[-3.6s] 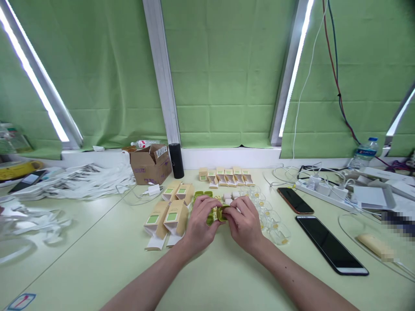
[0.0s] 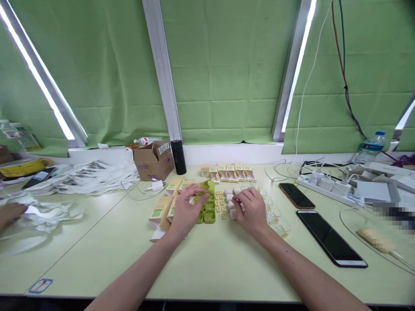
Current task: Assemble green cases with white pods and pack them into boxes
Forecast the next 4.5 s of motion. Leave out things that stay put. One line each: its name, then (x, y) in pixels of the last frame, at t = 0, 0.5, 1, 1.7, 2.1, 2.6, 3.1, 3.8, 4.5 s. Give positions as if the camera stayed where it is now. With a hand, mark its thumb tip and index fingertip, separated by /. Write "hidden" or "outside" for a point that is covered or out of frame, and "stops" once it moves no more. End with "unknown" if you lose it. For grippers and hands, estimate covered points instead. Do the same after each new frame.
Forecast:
green square lid: (203, 189) (211, 229) stops
tan carton with green label: (205, 171) (205, 171) (205, 171) (205, 171) (205, 171) (205, 171) (205, 170) (202, 169) (214, 185)
left hand: (209, 194)/(207, 195) (209, 235)/(211, 242) (212, 236)/(212, 243) (210, 237)/(210, 240) (195, 203)/(194, 205) (201, 178)/(200, 174) (209, 179)/(209, 167) (202, 176)/(203, 165) (209, 187)/(204, 179)
right hand: (236, 199)/(234, 203) (233, 201)/(231, 205) (228, 214)/(228, 218) (227, 212)/(227, 217) (231, 204)/(230, 208) (232, 206)/(229, 206) (228, 209)/(227, 209) (227, 209)/(226, 209) (228, 207)/(227, 192)

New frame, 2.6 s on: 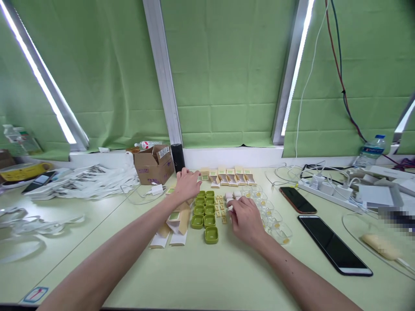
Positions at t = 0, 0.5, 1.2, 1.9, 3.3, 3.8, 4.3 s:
tan carton with green label: (205, 175) (205, 174) (201, 173) (213, 190) (214, 199) (221, 205) (222, 206)
left hand: (201, 182)/(200, 178) (209, 183)/(209, 170) (202, 179)/(203, 169) (208, 192)/(204, 183) (216, 210)/(212, 194) (213, 213)/(221, 200) (213, 215)/(225, 202)
right hand: (232, 211)/(229, 210) (228, 213)/(227, 214) (228, 213)/(226, 214) (228, 212)/(227, 196) (229, 216)/(228, 196) (228, 218)/(225, 203) (229, 221)/(224, 207)

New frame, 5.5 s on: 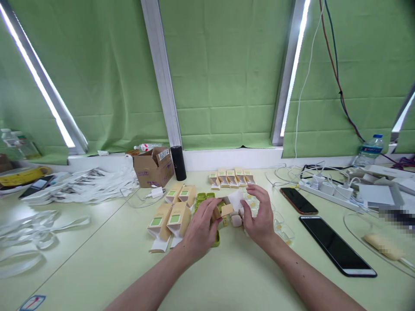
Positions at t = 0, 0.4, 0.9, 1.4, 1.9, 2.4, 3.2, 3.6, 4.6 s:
tan carton with green label: (222, 210) (219, 209) (219, 210) (217, 208) (215, 207) (214, 207) (204, 193) (206, 192) (226, 196)
green square lid with ring knob: hidden (221, 205) (224, 207) (228, 205) (235, 203) (235, 203) (233, 246) stops
clear plastic cup: hidden hidden hidden hidden (226, 206) (228, 207) (233, 257) stops
left hand: (216, 218)/(221, 201) (214, 217)/(218, 196) (214, 216)/(222, 198) (210, 215)/(224, 198) (209, 213)/(221, 195) (210, 214)/(222, 196) (203, 198)/(197, 184) (202, 199)/(206, 191) (220, 214)/(219, 195)
right hand: (245, 201)/(246, 192) (241, 210)/(227, 202) (229, 211)/(227, 210) (233, 203)/(234, 207) (240, 196)/(241, 200) (241, 197)/(242, 199) (234, 243)/(233, 243) (230, 236)/(231, 235) (229, 204)/(228, 200)

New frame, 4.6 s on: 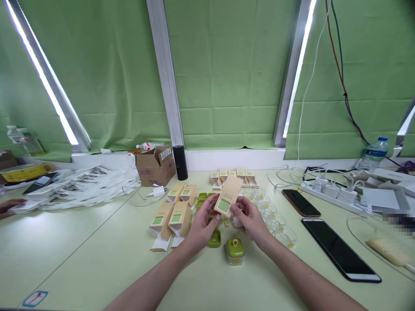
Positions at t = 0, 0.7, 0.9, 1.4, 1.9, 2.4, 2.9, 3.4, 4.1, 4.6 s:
tan carton with green label: (228, 196) (226, 198) (226, 198) (227, 199) (227, 197) (227, 197) (226, 198) (226, 201) (226, 200) (209, 197)
left hand: (222, 214)/(221, 196) (222, 213)/(220, 196) (221, 213)/(219, 197) (221, 222)/(220, 196) (223, 215)/(220, 195) (223, 216)/(219, 195) (217, 213)/(219, 197) (220, 213)/(221, 196) (219, 205)/(218, 205) (199, 201)/(203, 201)

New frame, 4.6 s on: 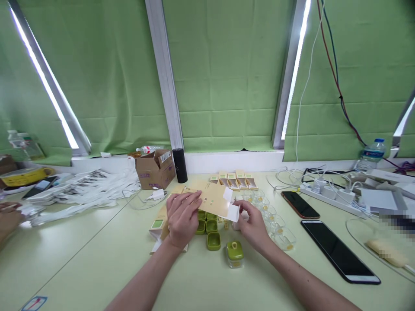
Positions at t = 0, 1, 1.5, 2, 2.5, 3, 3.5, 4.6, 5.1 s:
tan carton with green label: (209, 200) (199, 170) (204, 183) stops
green square lid with ring knob: (235, 251) (235, 251) (235, 251) (235, 251) (235, 249) (227, 193) (237, 194) (227, 209) (207, 196)
clear plastic cup: (235, 262) (235, 262) (235, 262) (235, 262) (235, 260) (230, 201) (238, 203) (233, 212) (234, 207)
left hand: (199, 204)/(203, 204) (196, 170)/(192, 171) (204, 176)/(199, 176) (205, 174)/(202, 170) (234, 272)/(240, 243) (229, 199)/(229, 198) (217, 198)/(225, 205) (224, 206)/(223, 208) (203, 192)/(202, 196)
right hand: (235, 212)/(231, 211) (229, 216)/(228, 221) (231, 216)/(229, 220) (236, 210)/(234, 213) (245, 204)/(241, 202) (237, 211)/(238, 197) (246, 196)/(235, 200) (228, 220)/(231, 197) (232, 214)/(235, 197)

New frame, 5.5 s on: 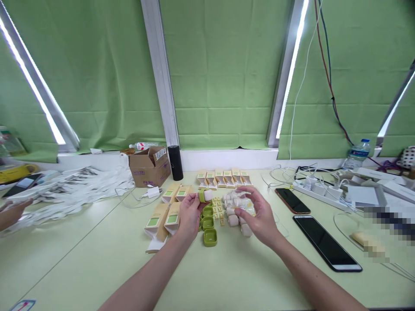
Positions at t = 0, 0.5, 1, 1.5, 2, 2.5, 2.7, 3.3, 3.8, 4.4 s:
green square lid with ring knob: (202, 197) (203, 196) (204, 197) (213, 202) (222, 204) (225, 201) (225, 201) (224, 204) (225, 205) hidden
clear plastic cup: (244, 206) (264, 230) stops
white pod: (208, 196) (210, 196) (211, 196) (218, 202) (222, 203) (221, 203) (220, 202) (219, 205) (221, 207) (221, 209)
left hand: (202, 191)/(199, 195) (205, 193)/(202, 195) (207, 194)/(203, 196) (216, 199)/(212, 200) (214, 204)/(215, 190) (217, 210)/(224, 201) (217, 208)/(221, 199) (218, 209)/(224, 197) (220, 211)/(226, 201) (223, 211)/(224, 207)
right hand: (236, 206)/(238, 190) (274, 238)/(270, 243) (273, 229)/(262, 223) (220, 211)/(217, 193) (223, 212)/(225, 198) (224, 210)/(226, 193) (226, 206)/(230, 192) (224, 204)/(218, 195) (226, 208)/(218, 196) (226, 209)/(216, 198)

